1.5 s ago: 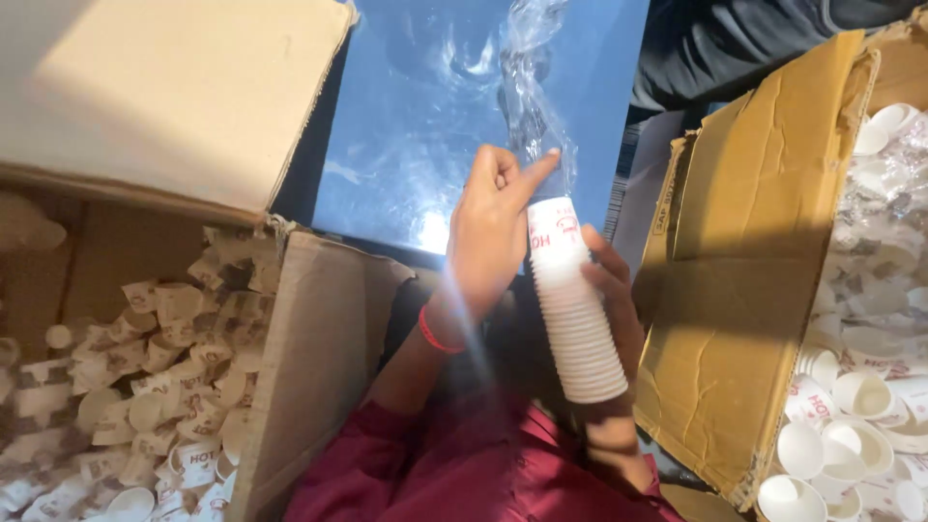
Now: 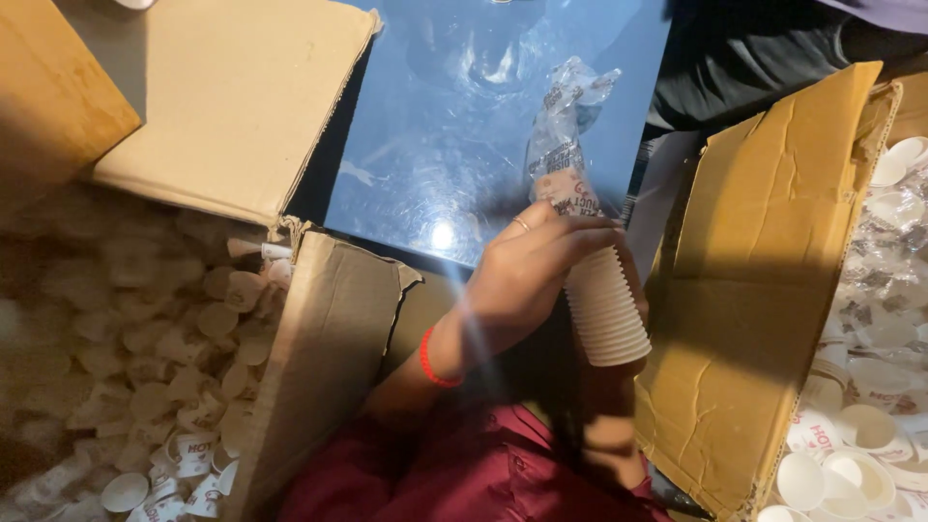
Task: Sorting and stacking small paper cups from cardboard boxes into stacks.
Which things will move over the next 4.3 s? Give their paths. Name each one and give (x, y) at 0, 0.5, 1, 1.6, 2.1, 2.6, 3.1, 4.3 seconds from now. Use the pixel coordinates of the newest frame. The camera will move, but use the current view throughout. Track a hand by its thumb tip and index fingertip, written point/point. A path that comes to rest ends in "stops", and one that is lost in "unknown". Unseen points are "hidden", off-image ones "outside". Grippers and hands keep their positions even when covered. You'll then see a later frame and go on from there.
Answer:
stack of white paper cups: (594, 273) (625, 231) (627, 190) (612, 187) (589, 207) (544, 206) (530, 217) (567, 197)
clear printed plastic sleeve: (566, 142) (629, 153) (631, 161) (615, 183) (590, 203) (549, 209) (539, 228) (567, 194)
left hand: (569, 254)/(615, 229) (621, 299)/(654, 260) (635, 318)/(660, 289) (644, 369)/(680, 350) (599, 290)/(636, 256) (590, 279)/(606, 268) (567, 271)/(559, 269) (569, 225)/(589, 199)
right hand: (619, 246)/(599, 219) (635, 267)/(648, 243) (672, 253)/(665, 229) (633, 240)/(659, 239) (604, 253)/(626, 246) (585, 251)/(602, 248) (596, 321)/(631, 300) (569, 225)/(578, 227)

